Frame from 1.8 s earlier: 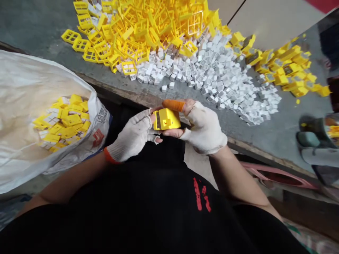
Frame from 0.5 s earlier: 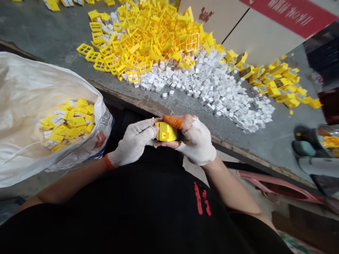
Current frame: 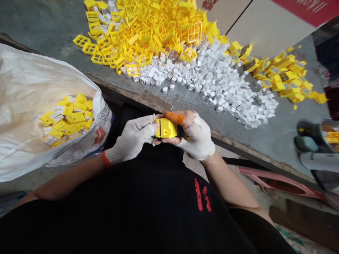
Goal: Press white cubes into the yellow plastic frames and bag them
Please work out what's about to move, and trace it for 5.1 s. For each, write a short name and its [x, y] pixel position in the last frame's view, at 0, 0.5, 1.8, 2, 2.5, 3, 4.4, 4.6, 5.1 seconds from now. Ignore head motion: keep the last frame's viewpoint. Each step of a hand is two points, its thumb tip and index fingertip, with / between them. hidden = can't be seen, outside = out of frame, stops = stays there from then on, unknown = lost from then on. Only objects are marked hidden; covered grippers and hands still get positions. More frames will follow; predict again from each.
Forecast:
yellow plastic housing assembly: [166, 128] [163, 130] [161, 126] [160, 127] [158, 128] [161, 131] [163, 133] stops
left hand: [163, 124]/[168, 121] [160, 129]/[166, 120] [164, 138]/[160, 118] [163, 136]/[160, 115] [159, 139]/[158, 118] [155, 123]/[162, 119] [158, 126]/[167, 119] [157, 128]/[165, 117] [155, 127]/[163, 117]
right hand: [160, 145]/[160, 116] [156, 140]/[158, 119] [164, 139]/[163, 116] [164, 139]/[164, 114] [163, 139]/[161, 116] [159, 145]/[162, 120] [164, 146]/[167, 121] [163, 146]/[167, 125] [160, 147]/[164, 126]

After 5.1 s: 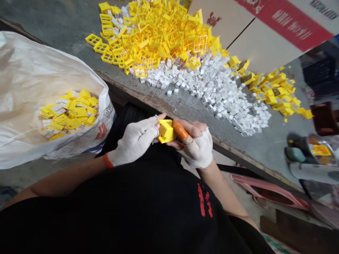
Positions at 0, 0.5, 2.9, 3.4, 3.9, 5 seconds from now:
yellow plastic grid frame: hidden hidden hidden [192, 64] [162, 84] [159, 97]

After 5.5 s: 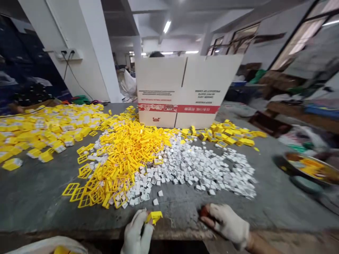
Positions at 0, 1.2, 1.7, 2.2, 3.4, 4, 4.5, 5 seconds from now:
yellow plastic grid frame: [154, 217] outside outside outside [170, 246] [160, 252] outside outside
small white cube: hidden hidden hidden [196, 191] [178, 231] [161, 244] [157, 245] hidden
small white cube: hidden hidden hidden hidden hidden [165, 191] [171, 247] hidden
left hand: [145, 220]/[148, 215] outside outside [161, 246]/[160, 241] [164, 240]/[167, 234] [152, 243]/[157, 243] outside/[152, 238] outside/[156, 249]
right hand: [199, 214]/[202, 221] [202, 209]/[201, 207] [197, 196]/[197, 177] [201, 195]/[197, 187] [177, 237]/[178, 225] [169, 193]/[166, 187] outside/[169, 240] outside/[166, 253]

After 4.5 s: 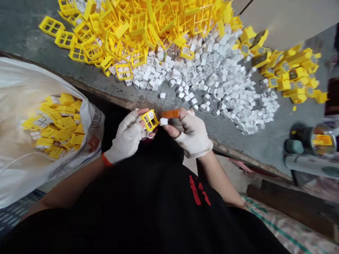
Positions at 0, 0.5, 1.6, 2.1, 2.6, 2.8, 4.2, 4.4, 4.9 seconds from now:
yellow plastic grid frame: [150, 121] [150, 128] [149, 132] [148, 136] [136, 118] [139, 119] hidden [163, 104] [158, 122]
yellow plastic cover: hidden hidden hidden hidden hidden hidden [268, 37] [237, 88] [194, 116]
small white cube: hidden hidden hidden hidden [150, 89] [140, 119] hidden hidden hidden
left hand: [148, 120]/[148, 111] [149, 127]/[149, 118] [143, 121]/[150, 124] [148, 129]/[152, 129] [128, 111]/[134, 110] [137, 114]/[136, 110] unknown
right hand: [163, 126]/[162, 119] [157, 132]/[155, 126] [156, 126]/[143, 125] [156, 134]/[143, 134] [149, 95]/[145, 94] [141, 127]/[140, 123] [268, 35]/[271, 30] [240, 85]/[238, 78] [199, 111]/[194, 103]

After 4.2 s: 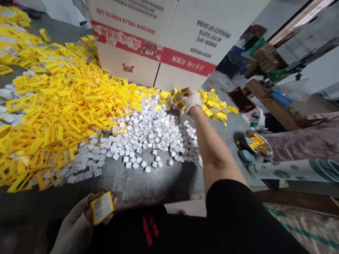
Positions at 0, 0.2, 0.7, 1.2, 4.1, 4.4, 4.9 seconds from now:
yellow plastic grid frame: hidden [105, 205] [109, 226] [112, 240] hidden hidden hidden
yellow plastic cover: [179, 98] [175, 145] [155, 180] [131, 219] hidden hidden hidden
yellow plastic grid frame: [119, 130] [119, 130] [119, 130] [119, 130] [117, 149] [99, 232] outside
right hand: [178, 98]/[179, 94] [175, 143]/[172, 136] [156, 175]/[150, 166] outside/[119, 216] [114, 151]/[128, 151] [107, 237]/[120, 221] [101, 234]/[108, 218]

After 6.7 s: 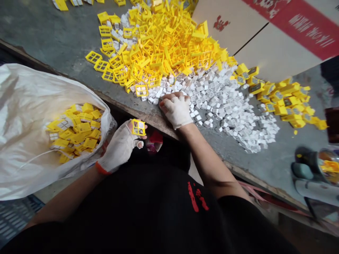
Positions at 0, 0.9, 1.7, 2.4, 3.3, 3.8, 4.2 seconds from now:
yellow plastic grid frame: [139, 128] [144, 129] [140, 127] [146, 132] hidden hidden hidden
yellow plastic cover: hidden hidden hidden hidden hidden [243, 67] [258, 66]
left hand: [136, 121]/[139, 123] [143, 126]/[142, 121] [136, 122]/[138, 121] [144, 128]/[145, 125] unknown
right hand: [161, 105]/[159, 104] [147, 134]/[147, 132] [157, 110]/[157, 111] [169, 107]/[168, 103] [211, 114]/[205, 108] [233, 76]/[238, 70] [247, 76]/[252, 68]

